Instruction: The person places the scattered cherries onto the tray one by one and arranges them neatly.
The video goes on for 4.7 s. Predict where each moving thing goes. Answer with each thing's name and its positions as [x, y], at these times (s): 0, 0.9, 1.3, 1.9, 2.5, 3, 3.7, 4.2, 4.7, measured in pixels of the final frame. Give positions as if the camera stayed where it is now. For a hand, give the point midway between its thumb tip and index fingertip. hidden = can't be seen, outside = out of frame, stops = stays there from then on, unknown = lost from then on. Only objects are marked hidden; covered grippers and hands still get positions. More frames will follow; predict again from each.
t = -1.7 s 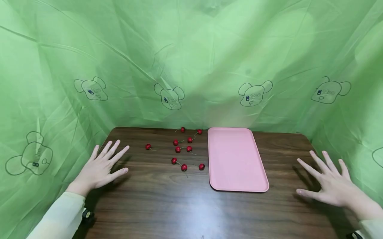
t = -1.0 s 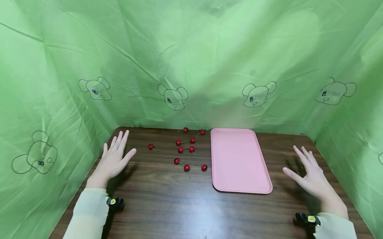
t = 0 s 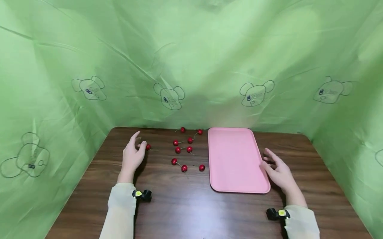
red cherry with stem: [148, 147] [148, 147] [148, 147] [150, 147] [154, 147] [154, 147] [154, 148] [155, 148] [166, 144]
left hand: [139, 136] [144, 145] [146, 148] [149, 148] [152, 147] [152, 147] [154, 150] [155, 149] [166, 145]
right hand: [264, 156] [258, 161] stops

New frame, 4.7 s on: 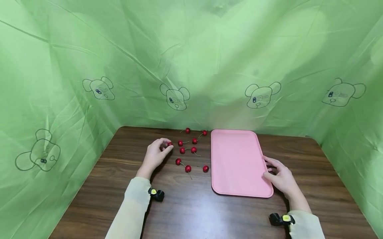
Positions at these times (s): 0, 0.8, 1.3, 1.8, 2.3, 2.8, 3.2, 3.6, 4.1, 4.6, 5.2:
red cherry with stem: [170, 144] [216, 131] [235, 139] [244, 144] [249, 147] stops
left hand: [170, 145] [217, 132] [236, 140] [245, 146] [251, 148] [254, 148] [254, 147] [254, 146] [246, 136] [235, 133] [208, 131]

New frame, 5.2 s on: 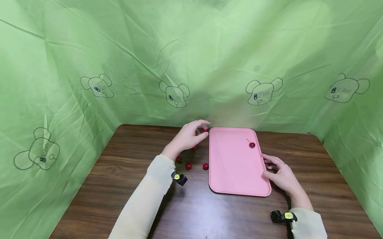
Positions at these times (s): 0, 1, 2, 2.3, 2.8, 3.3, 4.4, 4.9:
left hand: [208, 129] [177, 139] [180, 146] [180, 147] [181, 148] stops

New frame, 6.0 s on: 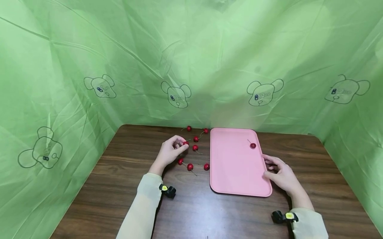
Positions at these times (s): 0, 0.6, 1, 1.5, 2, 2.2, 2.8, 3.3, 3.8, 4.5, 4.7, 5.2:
red cherry with stem: [186, 143] [194, 142] [200, 136] [211, 131] [220, 131] [224, 132] [242, 138] [243, 143] stops
left hand: [185, 145] [194, 143] [201, 137] [211, 132] [221, 132] [226, 132] [243, 139] [244, 144] [244, 145] [244, 145] [244, 143] [235, 137]

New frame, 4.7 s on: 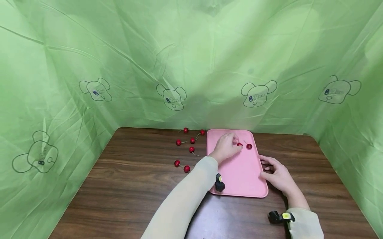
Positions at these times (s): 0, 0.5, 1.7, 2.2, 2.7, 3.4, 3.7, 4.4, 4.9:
left hand: [240, 144] [231, 138] [179, 146] [171, 154] [175, 160] [176, 164] stops

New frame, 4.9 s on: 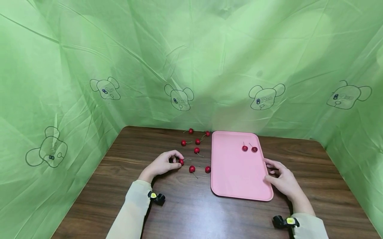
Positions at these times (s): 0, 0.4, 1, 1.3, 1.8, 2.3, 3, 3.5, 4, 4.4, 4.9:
red cherry with stem: [181, 162] [181, 160] [181, 159] [181, 158] [181, 152] [189, 140] [198, 131] [211, 130] [216, 134] [224, 136] [230, 141]
left hand: [181, 164] [180, 162] [181, 161] [180, 160] [180, 153] [188, 142] [200, 132] [212, 131] [217, 135] [226, 137] [232, 142]

